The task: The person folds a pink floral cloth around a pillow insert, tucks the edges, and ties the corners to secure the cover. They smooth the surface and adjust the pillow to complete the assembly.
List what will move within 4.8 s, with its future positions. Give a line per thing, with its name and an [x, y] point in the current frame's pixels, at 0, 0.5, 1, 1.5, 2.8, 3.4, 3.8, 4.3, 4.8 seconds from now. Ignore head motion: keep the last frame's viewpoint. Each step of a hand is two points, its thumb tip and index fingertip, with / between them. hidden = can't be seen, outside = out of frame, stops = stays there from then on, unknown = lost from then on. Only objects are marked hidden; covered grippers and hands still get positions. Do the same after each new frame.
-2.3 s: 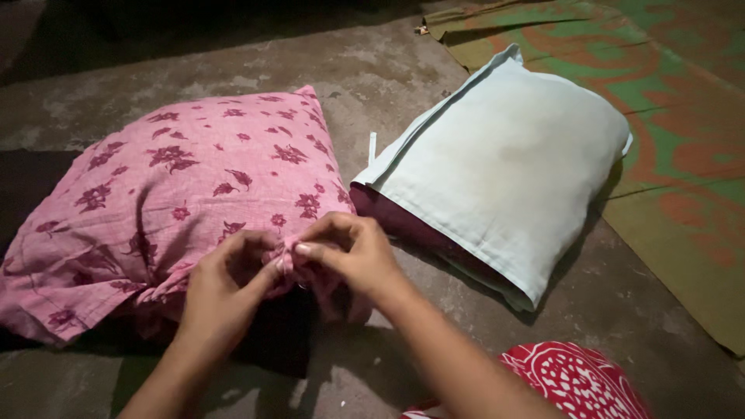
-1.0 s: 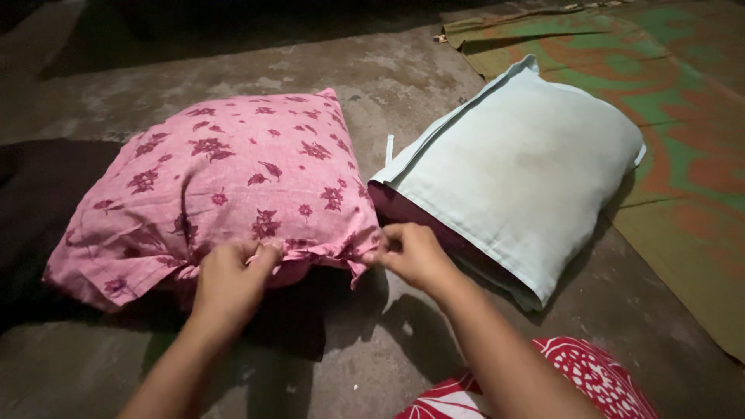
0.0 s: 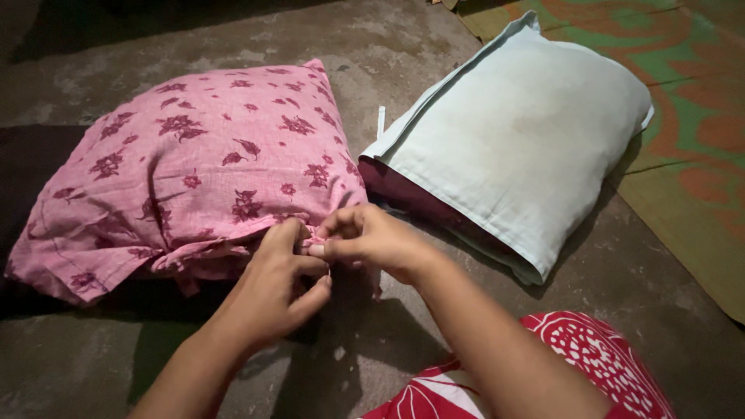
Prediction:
pink floral pillow: [204, 175] [208, 173] [206, 175] [206, 174] [194, 180] [195, 180] [192, 179] [158, 203] [187, 207]
left hand: [325, 283]/[320, 268] [300, 246]/[308, 238] [299, 249]/[295, 227] [293, 231]/[299, 223] [252, 216]/[277, 224] [201, 218]/[220, 229] [160, 216]/[168, 225] outside outside
right hand: [319, 248]/[319, 241] [315, 239]/[321, 231] [306, 239]/[301, 227] [325, 224]/[322, 211] [332, 207]/[345, 231] [341, 144]/[342, 182] [341, 160]/[347, 175] [187, 271]/[203, 282] [49, 95]/[79, 15]

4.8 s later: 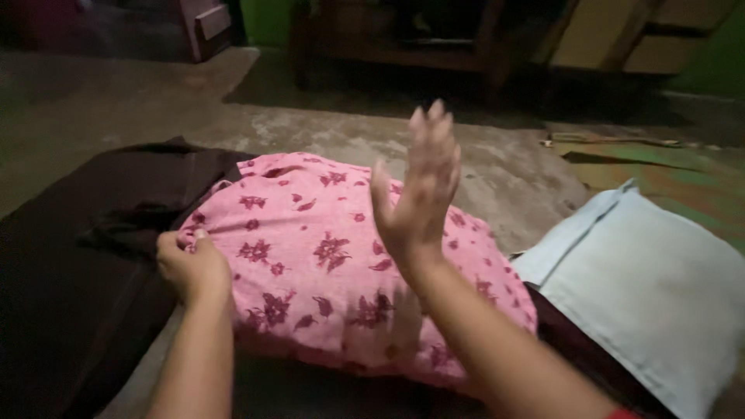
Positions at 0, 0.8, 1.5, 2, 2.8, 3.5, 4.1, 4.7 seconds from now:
pink floral pillow: [355, 268] [354, 262] [353, 259] [375, 273] [369, 269] [361, 272] [370, 271] [356, 269]
left hand: [205, 230]/[187, 234] [326, 245]/[307, 205] [285, 217]/[285, 198] [236, 194]/[273, 196] [239, 193]/[269, 195] [253, 193]/[279, 194] [264, 201]/[279, 198] [282, 206]/[289, 199]
right hand: [368, 186]/[405, 144] [360, 171]/[398, 132] [299, 172]/[326, 127] [285, 227]/[313, 172] [339, 211]/[370, 173] [373, 153]/[416, 115] [287, 216]/[307, 179] [391, 224]/[411, 201]

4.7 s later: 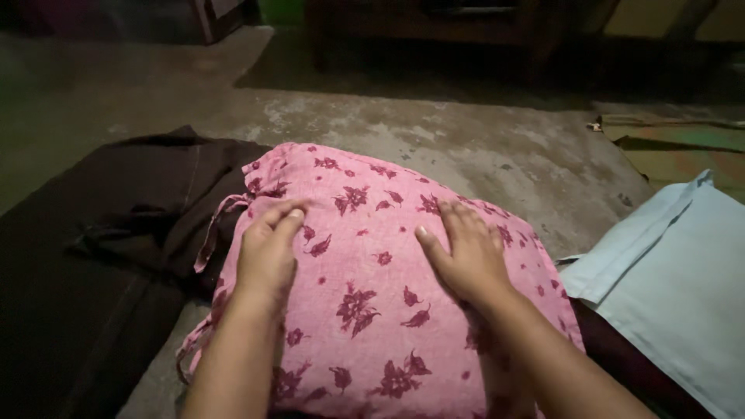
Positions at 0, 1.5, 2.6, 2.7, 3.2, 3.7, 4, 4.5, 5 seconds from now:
pink floral pillow: [384, 285] [419, 307] [419, 313] [427, 308] [395, 293] [400, 283] [408, 293] stops
left hand: [297, 212]/[306, 202] [302, 269]/[306, 266] [228, 187]/[233, 184] [226, 202]/[227, 204] [264, 231]/[250, 225] [283, 227]/[257, 240] [280, 231]/[258, 244] [278, 232]/[256, 249] [276, 229]/[251, 242]
right hand: [425, 231]/[448, 202] outside/[496, 323] [494, 224]/[491, 190] [461, 243]/[471, 185] [443, 261]/[459, 225] [468, 165]/[505, 122] [375, 227]/[411, 182] [333, 252]/[372, 206] [320, 361]/[354, 271]

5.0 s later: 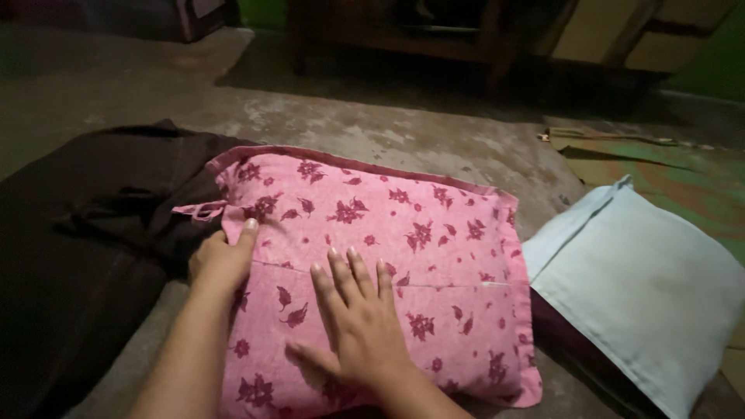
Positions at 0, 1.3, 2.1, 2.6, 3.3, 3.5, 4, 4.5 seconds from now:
pink floral pillow: [372, 279] [377, 274] [369, 276] [370, 276] [375, 284] [371, 272] [367, 261] [382, 267]
left hand: [254, 223]/[230, 235] [278, 240]/[251, 260] [280, 238]/[246, 258] [281, 234]/[250, 255] [273, 241]/[224, 260] [259, 234]/[227, 253] [257, 249]/[257, 266] [219, 230]/[232, 236]
right hand: [292, 328]/[324, 255] [359, 233]/[400, 196] [434, 244]/[461, 223] [466, 264]/[484, 248] [345, 408]/[357, 278] [359, 373]/[353, 258] [365, 316]/[363, 217] [307, 312]/[312, 224]

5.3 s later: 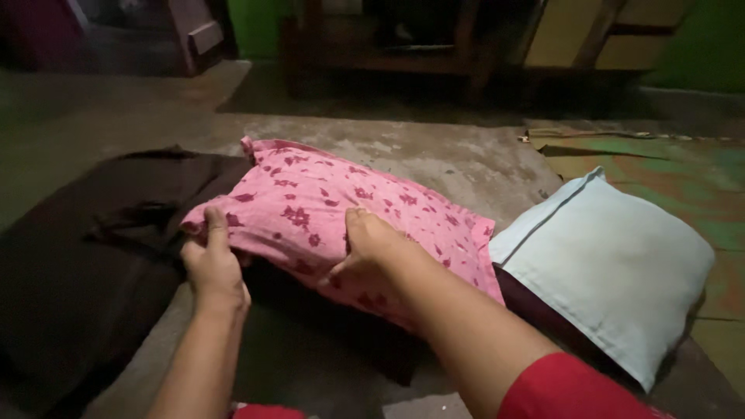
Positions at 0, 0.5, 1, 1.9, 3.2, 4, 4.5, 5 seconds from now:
pink floral pillow: [355, 230] [357, 235] [361, 236] [357, 247] [354, 252] [363, 253] [363, 260] [364, 261]
left hand: [213, 211]/[225, 210] [262, 244]/[258, 248] [251, 210]/[263, 241] [317, 246]/[303, 211] [315, 232]/[301, 205] [300, 221]/[277, 201] [309, 206]/[259, 200] [308, 192]/[257, 214]
right hand: [331, 281]/[352, 210] [328, 279]/[348, 222] [334, 266]/[359, 222] [326, 249]/[337, 184] [388, 227]/[424, 217] [456, 240]/[470, 227] [463, 236]/[484, 256] [458, 225]/[456, 249]

